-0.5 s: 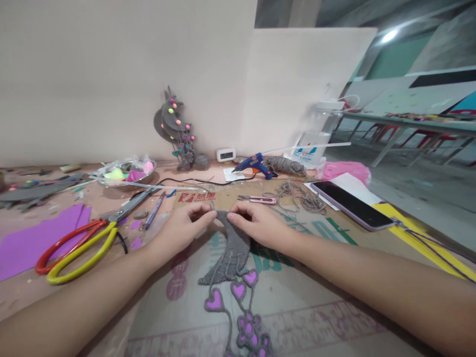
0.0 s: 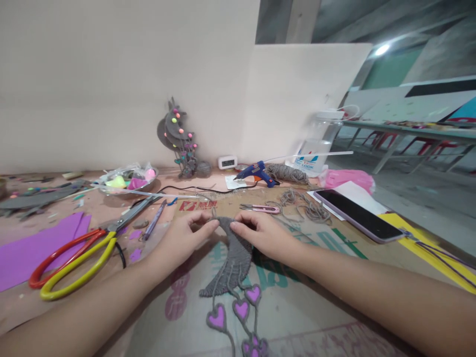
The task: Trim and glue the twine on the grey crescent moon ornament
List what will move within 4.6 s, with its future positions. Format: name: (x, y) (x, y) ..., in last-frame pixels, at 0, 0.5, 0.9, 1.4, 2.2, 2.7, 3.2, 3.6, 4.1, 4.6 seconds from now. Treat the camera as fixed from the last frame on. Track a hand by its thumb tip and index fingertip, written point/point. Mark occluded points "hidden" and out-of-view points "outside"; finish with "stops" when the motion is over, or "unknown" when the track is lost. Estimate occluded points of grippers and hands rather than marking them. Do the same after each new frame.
small pink thread snips: (261, 208) (261, 208) (261, 208) (261, 208) (261, 208) (261, 208) (256, 210) (255, 184) (244, 232) (244, 235)
left hand: (218, 220)/(215, 231) (215, 219)/(216, 228) (217, 220)/(214, 229) (215, 221)/(213, 227) (221, 227)/(220, 231) (219, 221)/(215, 236) (219, 221)/(214, 237) (219, 223)/(217, 239) (218, 223)/(212, 241) (220, 225)/(215, 244)
right hand: (232, 224)/(235, 234) (232, 223)/(236, 233) (232, 224)/(238, 234) (232, 223)/(238, 234) (232, 222)/(238, 233) (254, 195)/(251, 198) (258, 210)/(254, 207) (263, 188)/(254, 185) (246, 234)/(241, 223) (244, 238)/(240, 229)

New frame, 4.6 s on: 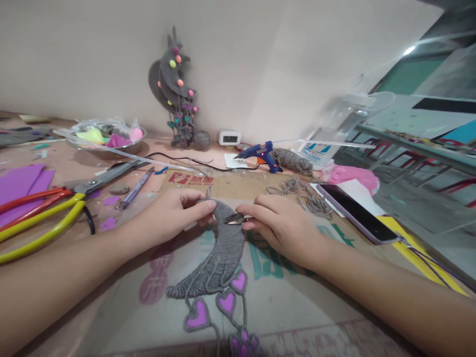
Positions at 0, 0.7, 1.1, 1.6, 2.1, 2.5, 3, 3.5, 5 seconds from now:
grey crescent moon ornament with purple hearts and flowers: (227, 249) (227, 251) (227, 251) (227, 255) (233, 254) (233, 255) (232, 258) (232, 256) (216, 227)
small pink thread snips: (242, 218) (242, 219) (242, 218) (241, 219) (242, 216) (244, 214) (244, 215) (257, 198) (241, 202)
left hand: (217, 203)/(208, 223) (217, 205)/(205, 224) (217, 207)/(205, 226) (218, 210)/(206, 227) (220, 212)/(215, 227) (219, 211)/(215, 229) (220, 212)/(215, 230) (221, 210)/(214, 228) (214, 192)/(208, 211)
right hand: (244, 221)/(238, 211) (244, 221)/(238, 213) (243, 222)/(237, 212) (242, 222)/(236, 213) (243, 222)/(238, 208) (244, 220)/(239, 207) (243, 220)/(239, 209) (256, 202)/(247, 194) (226, 202)/(232, 215)

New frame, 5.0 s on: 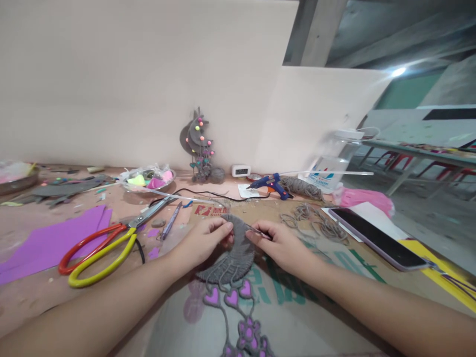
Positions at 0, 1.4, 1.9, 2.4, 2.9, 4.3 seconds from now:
grey crescent moon ornament with purple hearts and flowers: (239, 255) (241, 261) (245, 247) (245, 241) (244, 248) (236, 237)
small pink thread snips: (258, 232) (269, 225) (264, 230) (264, 227) (263, 229) (264, 234)
left hand: (236, 224)/(231, 241) (234, 227)/(229, 240) (236, 225)/(231, 237) (233, 220)/(230, 236) (236, 225)/(232, 228) (238, 231)/(230, 243)
right hand: (245, 232)/(251, 244) (256, 227)/(254, 235) (251, 231)/(263, 245) (253, 228)/(259, 241) (251, 230)/(261, 244) (250, 236)/(249, 245)

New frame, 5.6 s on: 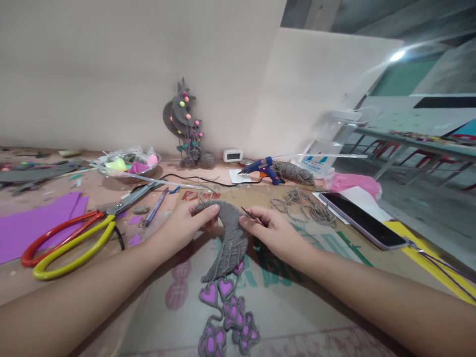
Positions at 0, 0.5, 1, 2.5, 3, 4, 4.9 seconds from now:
grey crescent moon ornament with purple hearts and flowers: (234, 244) (240, 248) (240, 248) (235, 253) (228, 231) (241, 200) (241, 200)
left hand: (221, 207)/(217, 225) (220, 204)/(218, 225) (225, 213)/(216, 225) (229, 225)/(226, 232) (221, 209)/(217, 220) (227, 222)/(229, 233) (227, 224)/(232, 225)
right hand: (237, 219)/(239, 229) (240, 213)/(249, 228) (241, 213)/(247, 226) (237, 216)/(241, 227) (235, 217)/(243, 230) (258, 215)/(246, 198) (258, 220)/(242, 212)

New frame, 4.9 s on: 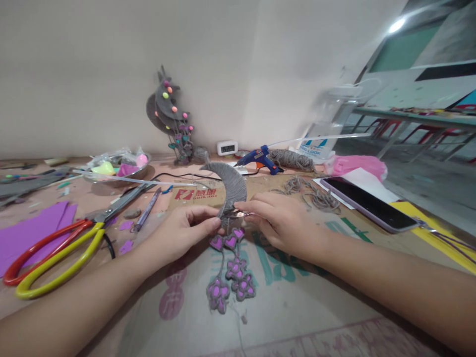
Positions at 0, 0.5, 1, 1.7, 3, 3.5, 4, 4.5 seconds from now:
small pink thread snips: (242, 213) (243, 213) (244, 211) (243, 215) (263, 192) (256, 206) stops
left hand: (222, 221)/(228, 222) (222, 221)/(229, 220) (222, 217)/(227, 219) (221, 214)/(230, 212) (221, 216)/(230, 213) (225, 221)/(223, 231) (223, 226)/(226, 232) (227, 229)/(226, 236)
right hand: (255, 214)/(238, 207) (255, 212)/(238, 208) (256, 213)/(239, 205) (258, 214)/(237, 208) (250, 193)/(249, 188) (239, 205)/(259, 219) stops

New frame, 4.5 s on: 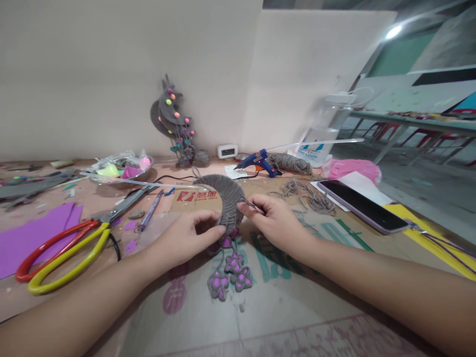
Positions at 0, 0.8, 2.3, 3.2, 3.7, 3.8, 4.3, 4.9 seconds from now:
grey crescent moon ornament with purple hearts and flowers: (233, 203) (231, 193) (229, 194) (230, 194) (235, 203) (233, 211) (225, 223) (226, 225)
small pink thread snips: (254, 206) (239, 214) (245, 205) (244, 206) (258, 205) (255, 207) (248, 216) (248, 216)
left hand: (227, 229)/(226, 236) (220, 220)/(224, 221) (219, 219)/(222, 219) (221, 220)/(226, 219) (224, 227)/(226, 226) (224, 222)/(225, 223) (218, 212)/(209, 229) (220, 215)/(206, 233)
right hand: (239, 204)/(257, 218) (246, 216)/(237, 209) (248, 209)/(240, 200) (250, 207)/(241, 201) (242, 203)/(253, 217) (240, 207)/(252, 221) (234, 217)/(247, 230) (233, 217)/(245, 229)

